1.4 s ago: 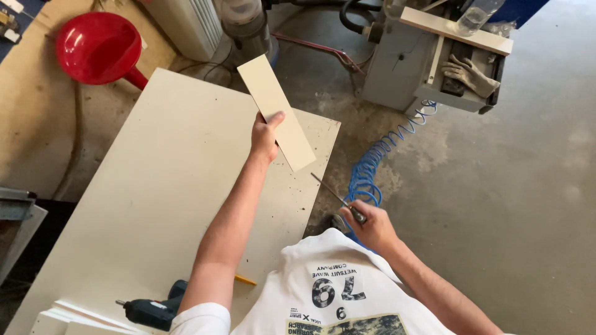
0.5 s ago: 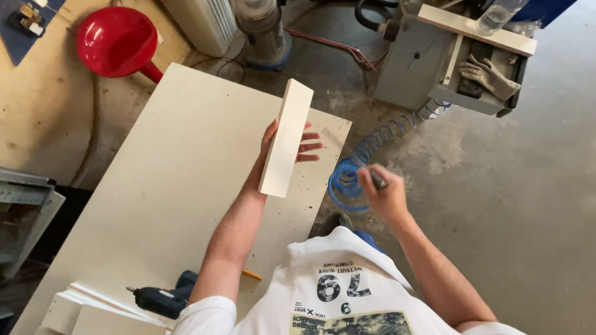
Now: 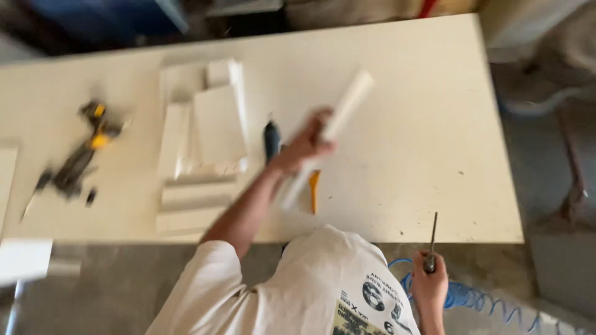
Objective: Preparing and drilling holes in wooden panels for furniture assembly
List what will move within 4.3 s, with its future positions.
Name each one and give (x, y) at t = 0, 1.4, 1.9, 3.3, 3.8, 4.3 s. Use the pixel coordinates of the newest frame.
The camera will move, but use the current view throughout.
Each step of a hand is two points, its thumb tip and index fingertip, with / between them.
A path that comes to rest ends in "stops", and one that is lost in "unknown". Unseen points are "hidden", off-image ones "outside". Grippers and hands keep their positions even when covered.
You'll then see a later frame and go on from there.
narrow white wooden panel: (326, 138) (169, 130) stops
narrow white grooved panel with holes: (194, 221) (193, 225) (284, 209) (542, 210) (449, 180) (404, 180)
air blow gun with blue coiled hose: (430, 261) (367, 240) (398, 241) (525, 305) (380, 268) (381, 260)
left hand: (334, 147)/(330, 113) (192, 248)/(193, 203) (273, 232)/(273, 194) (537, 188)/(540, 217) (434, 163)/(443, 183) (393, 157)/(410, 187)
right hand: (417, 256)/(419, 256) (355, 240)/(361, 239) (393, 236)/(392, 232) (508, 282)/(519, 287) (375, 262)/(377, 262) (339, 226)/(344, 228)

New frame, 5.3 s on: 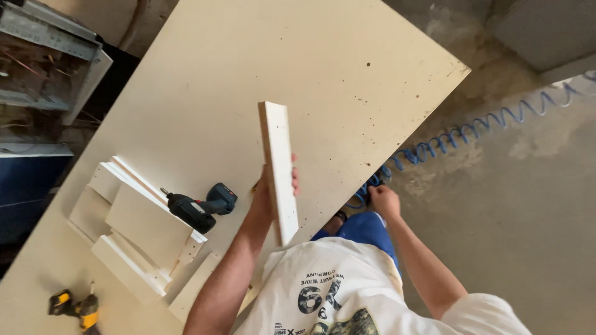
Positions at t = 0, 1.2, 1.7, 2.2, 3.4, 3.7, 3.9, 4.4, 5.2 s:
narrow white grooved panel with holes: (278, 173) (299, 201) (252, 211) (298, 149) (336, 123) stops
orange scraper: (255, 187) (255, 187) (294, 172) (344, 152) (381, 157) (372, 145) (368, 138) (339, 110) (352, 107)
left hand: (267, 165)/(294, 160) (296, 217)/(288, 204) (234, 215)/(232, 215) (287, 152)/(286, 149) (337, 138)/(315, 112) stops
right hand: (367, 187)/(372, 189) (305, 206)/(301, 195) (283, 170)/(286, 170) (351, 156)/(355, 151) (376, 161)/(384, 149) (369, 149)/(375, 137) (365, 143)/(369, 130) (342, 120)/(346, 108) (357, 120)/(363, 106)

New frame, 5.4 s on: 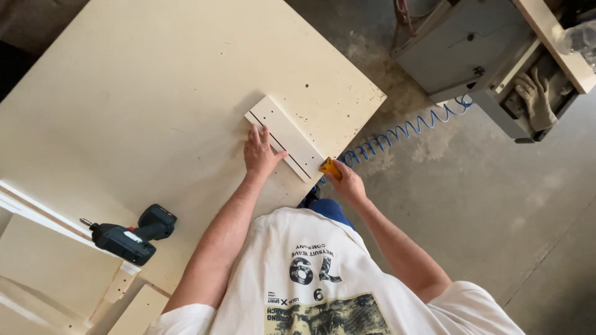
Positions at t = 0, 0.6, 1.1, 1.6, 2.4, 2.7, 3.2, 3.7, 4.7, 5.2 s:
orange scraper: (331, 168) (286, 118) (299, 122) (382, 196) (242, 198) (231, 208) (226, 206) stops
dark teal cordless drill: (127, 241) (127, 241) (127, 241) (127, 241) (134, 241) (145, 224) (286, 126) (277, 109) (272, 109) (272, 108)
left hand: (287, 154)/(265, 128) (287, 154)/(266, 128) (269, 142)/(267, 134) (385, 169)/(380, 175) (101, 234)/(69, 249) (120, 215)/(128, 212) (262, 146)/(252, 136) (284, 170)/(275, 142) stops
right hand: (327, 174)/(334, 159) (281, 123)/(285, 112) (294, 133)/(300, 113) (385, 204)/(395, 192) (247, 213)/(240, 201) (223, 226)/(214, 203) (272, 148)/(286, 144) (271, 130)/(284, 128) stops

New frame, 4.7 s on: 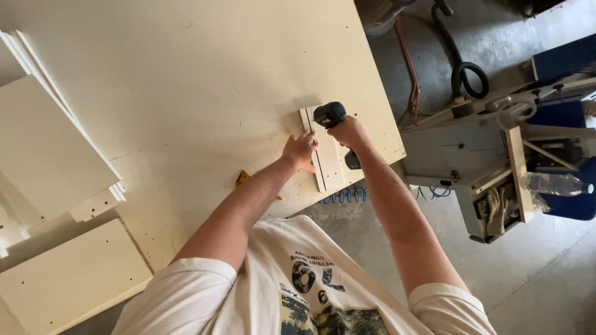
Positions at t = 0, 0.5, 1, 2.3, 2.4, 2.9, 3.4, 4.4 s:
dark teal cordless drill: (331, 116) (331, 116) (341, 114) (358, 141) (357, 162) (348, 179) (346, 180) (356, 176)
right hand: (330, 131)/(335, 132) (331, 132)/(336, 133) (339, 129)/(344, 133) (349, 153)/(356, 163) (348, 173)/(358, 179) (340, 193)/(351, 196) (343, 193)/(348, 193) (349, 188)/(357, 196)

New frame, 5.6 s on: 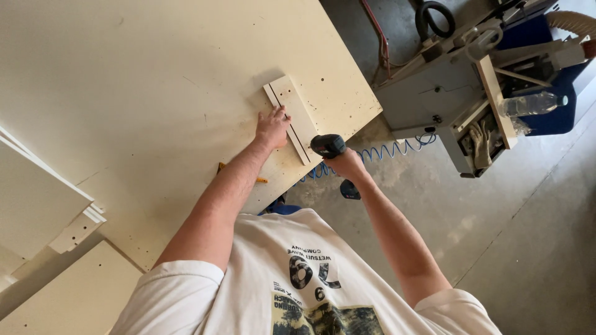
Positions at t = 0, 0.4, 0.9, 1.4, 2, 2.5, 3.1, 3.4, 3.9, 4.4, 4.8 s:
narrow white grooved panel with holes: (294, 120) (294, 120) (294, 120) (294, 120) (294, 120) (294, 120) (296, 122) (300, 112) (370, 111) (378, 56) (375, 77)
air blow gun with blue coiled hose: hidden hidden hidden hidden hidden hidden (328, 209) (379, 216) (414, 186) (386, 195) (405, 191)
dark teal cordless drill: (329, 147) (324, 147) (328, 149) (287, 182) (130, 179) (125, 189) stops
left hand: (282, 138)/(290, 119) (281, 137)/(290, 120) (280, 137)/(291, 119) (286, 166)/(284, 165) (98, 155)/(125, 156) (104, 166)/(115, 161) (288, 140)/(315, 122) (298, 128)/(324, 116) (361, 121)/(394, 119) (411, 65)/(383, 42) (398, 54)/(393, 83)
right hand: (322, 162)/(331, 167) (324, 161)/(331, 159) (326, 162)/(335, 163) (280, 195)/(279, 185) (265, 216)/(269, 203) (254, 212)/(253, 202) (324, 211)/(326, 208) (375, 214)/(377, 210) (410, 183)/(411, 181) (378, 191)/(384, 187) (398, 187)/(400, 184)

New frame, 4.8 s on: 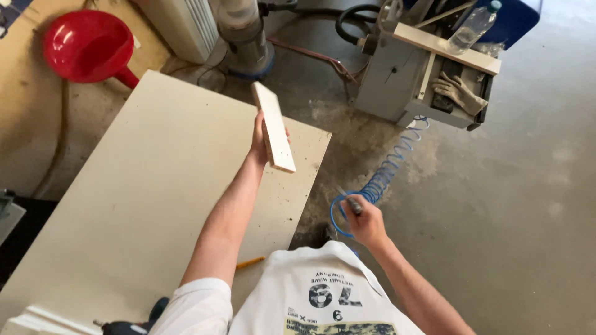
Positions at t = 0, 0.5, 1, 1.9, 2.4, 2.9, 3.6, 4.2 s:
narrow white grooved panel with holes: (274, 128) (234, 142) outside outside outside outside hidden hidden
air blow gun with blue coiled hose: (353, 205) (326, 239) (298, 212) (261, 262) (267, 268) (277, 257) (334, 229) (338, 197)
wide white panel with holes: outside outside outside outside outside outside (29, 299) (305, 141)
left hand: (262, 108)/(285, 123) (222, 134)/(244, 139) outside/(135, 333) outside outside outside outside (282, 132)/(277, 132)
right hand: (343, 204)/(345, 201) (320, 241)/(320, 235) (291, 220)/(291, 220) (255, 270)/(257, 268) (260, 278)/(263, 275) (271, 267)/(272, 264) (323, 229)/(321, 226) (332, 190)/(337, 195)

